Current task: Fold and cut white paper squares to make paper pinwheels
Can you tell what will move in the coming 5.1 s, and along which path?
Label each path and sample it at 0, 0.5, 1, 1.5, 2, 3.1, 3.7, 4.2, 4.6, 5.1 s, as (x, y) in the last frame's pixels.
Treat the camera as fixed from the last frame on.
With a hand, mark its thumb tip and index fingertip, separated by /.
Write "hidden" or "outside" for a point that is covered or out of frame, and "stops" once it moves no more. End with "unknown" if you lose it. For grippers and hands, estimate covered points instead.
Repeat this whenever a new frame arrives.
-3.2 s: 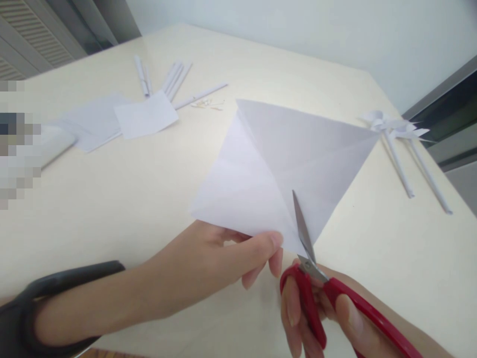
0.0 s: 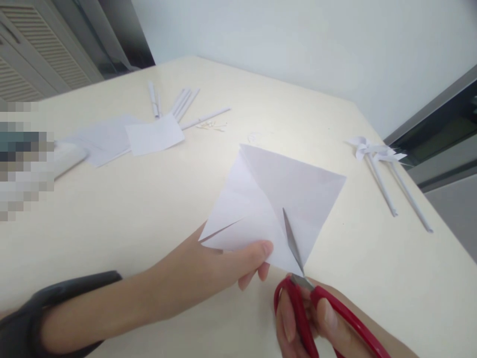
creased white paper square: (270, 204) (269, 208) (268, 209) (268, 210) (267, 211) (271, 213) stops
left hand: (272, 241)/(252, 284) (272, 241)/(254, 284) (274, 243)/(256, 286) (275, 244)/(254, 285) (270, 249)/(247, 288) (273, 250)/(250, 289) stops

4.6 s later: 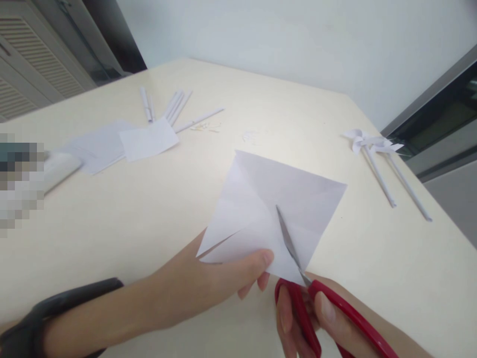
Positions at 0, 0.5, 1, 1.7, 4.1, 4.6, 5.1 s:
left hand: (269, 252)/(245, 291) (271, 251)/(248, 289) (274, 250)/(252, 293) (276, 248)/(250, 296) (276, 250)/(257, 296) (276, 254)/(254, 297) (276, 257)/(252, 294)
right hand: (315, 302)/outside (319, 299)/(293, 346) (311, 296)/(296, 354) (317, 278)/(299, 345) unknown

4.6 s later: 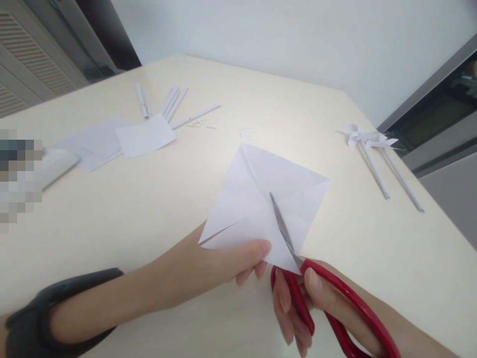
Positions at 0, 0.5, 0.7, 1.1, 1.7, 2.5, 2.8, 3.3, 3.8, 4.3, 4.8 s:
left hand: (272, 242)/(250, 281) (272, 244)/(249, 279) (272, 244)/(251, 280) (272, 246)/(253, 281) (272, 245)/(255, 283) (271, 246)/(255, 285) (270, 248)/(255, 286) (273, 248)/(257, 284) (271, 250)/(254, 287) (272, 250)/(253, 287) (272, 254)/(250, 290)
right hand: (309, 272)/(282, 321) (306, 269)/(281, 319) (306, 268)/(282, 316) (307, 267)/(276, 310) (306, 268)/(275, 307) (305, 272)/(281, 311) (305, 266)/(277, 308) (305, 274)/(285, 327) (302, 269)/(271, 304) (297, 270)/(281, 316) (301, 271)/(273, 308)

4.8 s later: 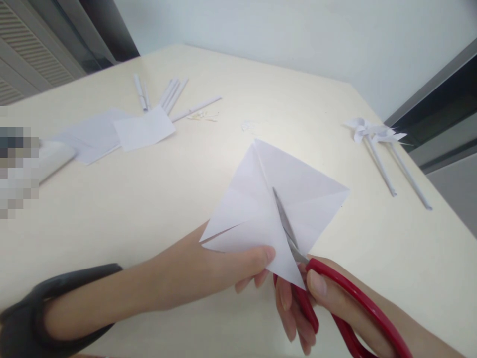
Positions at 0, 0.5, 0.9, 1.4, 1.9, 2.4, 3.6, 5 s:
creased white paper square: (274, 205) (274, 207) (273, 207) (275, 209) (275, 210) (276, 211) (279, 215) (282, 246)
red-handled scissors: (306, 265) (307, 265) (306, 264) (307, 264) (307, 264) (307, 264) (307, 264) (343, 219)
left hand: (274, 251)/(252, 287) (276, 251)/(254, 290) (275, 252)/(252, 288) (277, 255)/(256, 290) (275, 257)/(256, 290) (276, 257)/(255, 289) (273, 257)/(253, 294) (246, 267)/(228, 275)
right hand: (306, 270)/(276, 307) (308, 268)/(273, 306) (306, 265)/(270, 302) (308, 265)/(274, 308) (310, 269)/(277, 310) (307, 272)/(280, 316) (309, 264)/(273, 313) (331, 224)/(317, 250)

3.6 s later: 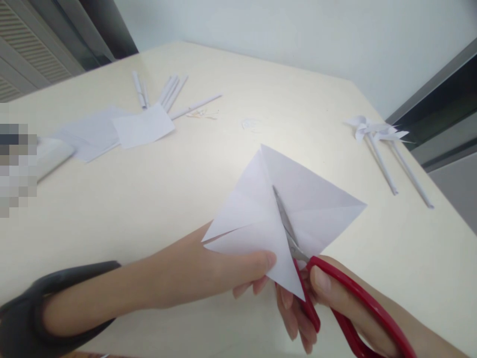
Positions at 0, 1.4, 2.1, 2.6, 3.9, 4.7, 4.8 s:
creased white paper square: (279, 213) (282, 245) (284, 210) (285, 216) (295, 212) (298, 204) (297, 200)
red-handled scissors: (308, 263) (344, 217) (350, 228) hidden (377, 215) (381, 219) (376, 220)
left hand: (274, 256)/(252, 292) (246, 266)/(227, 273) (278, 256)/(266, 267) (269, 253)/(234, 268) (260, 235)/(231, 257) (276, 254)/(247, 263) (277, 250)/(247, 264)
right hand: (309, 263)/(272, 311) (332, 222)/(318, 248) (302, 251)/(322, 278) unknown

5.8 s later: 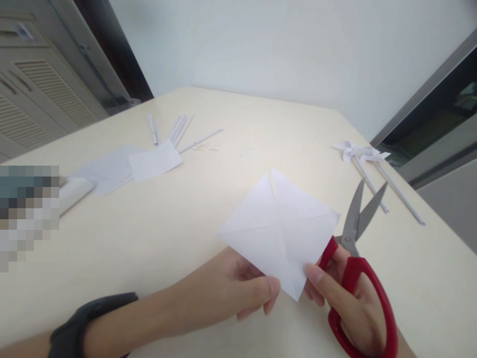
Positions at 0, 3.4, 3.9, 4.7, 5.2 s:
creased white paper square: (281, 229) (256, 198) stops
red-handled scissors: (349, 256) hidden (301, 288) stops
left hand: (280, 289)/(271, 312) (263, 248)/(258, 287) (263, 247)/(259, 285) stops

